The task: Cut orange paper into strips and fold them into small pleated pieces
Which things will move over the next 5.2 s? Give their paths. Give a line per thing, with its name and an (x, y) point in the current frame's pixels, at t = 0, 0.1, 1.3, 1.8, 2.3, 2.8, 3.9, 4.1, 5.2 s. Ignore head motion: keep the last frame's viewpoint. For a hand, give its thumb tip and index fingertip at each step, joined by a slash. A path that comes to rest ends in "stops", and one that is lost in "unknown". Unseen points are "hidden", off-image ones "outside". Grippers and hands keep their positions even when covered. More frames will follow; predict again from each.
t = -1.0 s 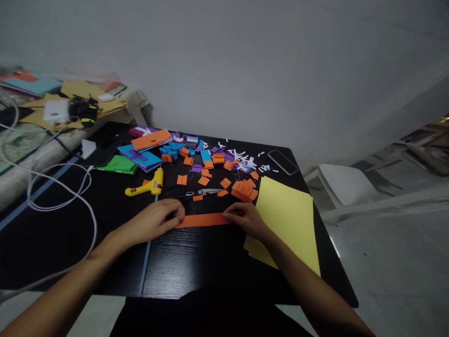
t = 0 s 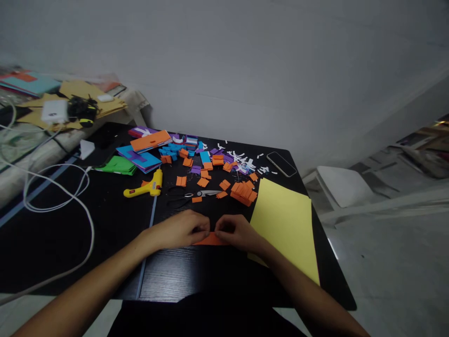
left hand: (205, 233)/(203, 240) (200, 234)/(199, 241) (207, 231)/(204, 236) (202, 227)/(201, 232) (207, 225)/(202, 230) (211, 223)/(204, 229) (213, 232)/(209, 225) (214, 243)/(209, 227) (215, 229)/(212, 229)
right hand: (217, 235)/(216, 235) (220, 236)/(219, 236) (219, 228)/(220, 229) (222, 222)/(225, 223) (221, 238)/(218, 216) (220, 241)/(217, 218) (218, 237)/(217, 221) (218, 236)/(217, 220) (219, 224)/(217, 221)

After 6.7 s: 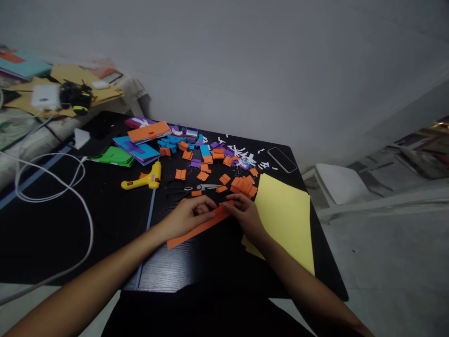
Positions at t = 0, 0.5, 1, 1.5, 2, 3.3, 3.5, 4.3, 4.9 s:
long orange paper strip: (202, 225) (204, 226) (210, 214) (214, 215) (216, 220) (228, 226) (229, 225) (231, 228) (231, 229)
left hand: (216, 214)/(216, 211) (215, 210)/(209, 216) (211, 200)/(206, 206) (210, 201)/(206, 208) (210, 203)/(207, 212) (201, 198)/(202, 196) (200, 198)/(203, 195) (201, 199)/(206, 199) (202, 200)/(205, 200)
right hand: (223, 204)/(226, 198) (219, 192)/(222, 189) (215, 179)/(218, 172) (211, 187)/(214, 178) (210, 188)/(212, 181) (204, 200)/(204, 189) stops

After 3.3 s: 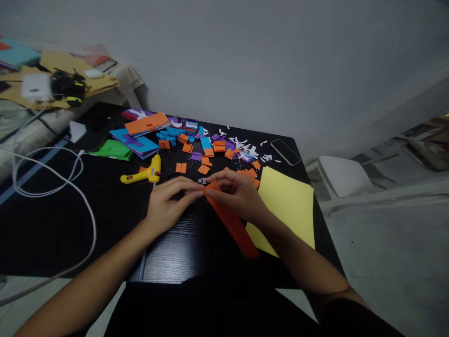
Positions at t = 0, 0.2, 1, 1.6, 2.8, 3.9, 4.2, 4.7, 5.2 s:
long orange paper strip: (231, 220) (231, 219) (234, 223) (233, 223) (229, 219) (228, 211) (211, 188) (201, 196) (201, 208)
left hand: (202, 192)/(204, 190) (201, 192)/(204, 188) (202, 193)/(207, 193) (204, 194)/(207, 194) (203, 191)/(201, 197) (200, 185)/(197, 192) (175, 173)/(175, 181) (190, 186)/(187, 182) (200, 209)/(186, 219)
right hand: (205, 194)/(205, 182) (206, 194)/(206, 182) (205, 196)/(207, 185) (205, 196)/(207, 185) (205, 192)/(207, 193) (202, 196)/(206, 205) (222, 199)/(227, 204) (218, 204)/(223, 207) (219, 210)/(221, 209)

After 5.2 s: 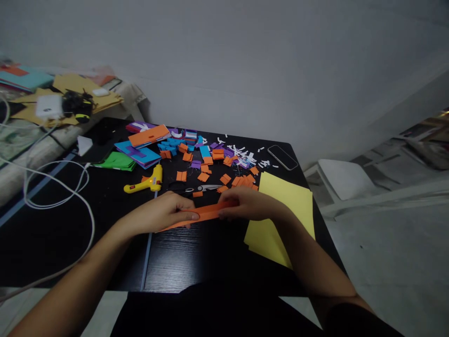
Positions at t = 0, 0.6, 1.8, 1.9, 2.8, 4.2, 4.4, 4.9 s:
long orange paper strip: (201, 214) (199, 213) (195, 215) (194, 220) (189, 229) (185, 230) stops
left hand: (200, 216)/(187, 226) (217, 204)/(212, 215) (212, 198)/(209, 204) (212, 199)/(209, 204) (210, 199)/(205, 204) stops
right hand: (218, 216)/(221, 215) (216, 198)/(218, 188) (210, 192)/(216, 185) (209, 193)/(217, 187) (207, 199)/(211, 197) (208, 204)/(207, 199) stops

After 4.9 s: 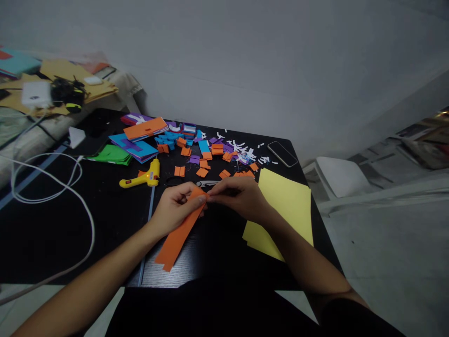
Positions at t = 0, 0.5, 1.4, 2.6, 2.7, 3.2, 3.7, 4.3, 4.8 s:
long orange paper strip: (182, 227) (183, 227) (182, 228) (190, 225) (188, 227) (187, 227) (192, 221) (199, 218) (203, 213)
left hand: (207, 196)/(203, 203) (209, 198)/(204, 203) (208, 197)/(203, 204) (210, 195)/(210, 200) (210, 195)/(210, 199) (211, 196)/(209, 200) (214, 205)/(206, 212) (204, 219)/(197, 223) (198, 214)/(203, 212)
right hand: (207, 200)/(208, 196) (208, 201)/(208, 198) (208, 201)/(208, 198) (208, 196)/(212, 197) (209, 195)/(212, 196) (211, 190)/(217, 191) (214, 195)/(213, 187) (230, 207)/(226, 203) (216, 220)/(213, 221)

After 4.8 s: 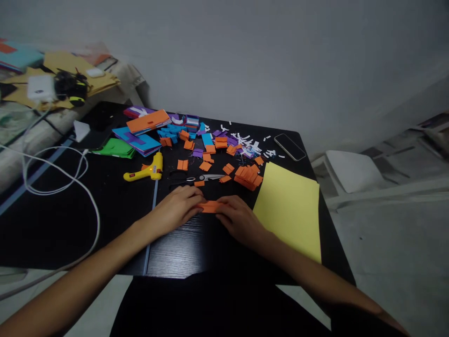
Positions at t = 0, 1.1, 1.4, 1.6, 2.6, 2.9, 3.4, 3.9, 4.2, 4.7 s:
left hand: (202, 208)/(206, 206) (200, 216)/(201, 216) (200, 215)/(200, 217) (199, 216)/(200, 217) (199, 220)/(205, 217) (194, 231)/(205, 215) stops
right hand: (219, 214)/(216, 215) (214, 214)/(216, 220) (215, 215)/(216, 218) (215, 215)/(215, 217) (220, 218)/(216, 222) (219, 224)/(213, 225) (219, 224)/(211, 215) (220, 225)/(209, 212) (219, 223)/(210, 211) (221, 222)/(215, 211)

